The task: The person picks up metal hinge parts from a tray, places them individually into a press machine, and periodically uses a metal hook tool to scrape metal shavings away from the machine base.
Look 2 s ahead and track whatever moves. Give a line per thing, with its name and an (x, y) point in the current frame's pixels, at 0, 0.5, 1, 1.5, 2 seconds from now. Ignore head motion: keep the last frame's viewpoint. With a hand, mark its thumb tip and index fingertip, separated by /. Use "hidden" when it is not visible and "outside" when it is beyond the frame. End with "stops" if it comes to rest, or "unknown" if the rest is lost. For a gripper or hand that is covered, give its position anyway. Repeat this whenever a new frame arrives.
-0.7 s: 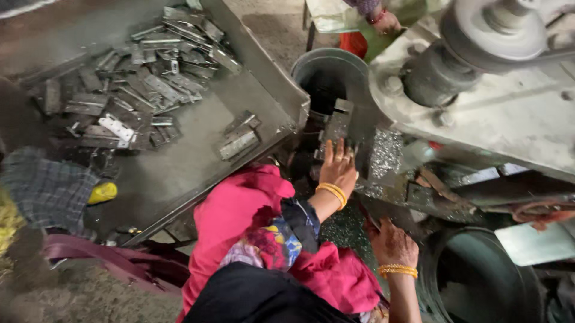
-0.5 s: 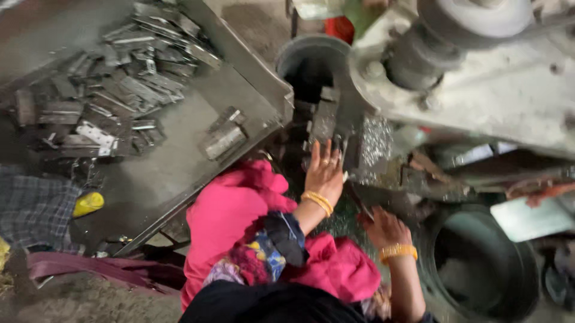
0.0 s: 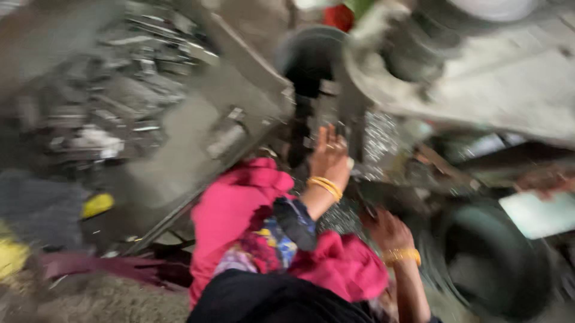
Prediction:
left hand: (347, 160)/(338, 139) (348, 159)/(343, 137) (349, 161)/(342, 140) (349, 151)/(341, 132) (350, 146)/(344, 128)

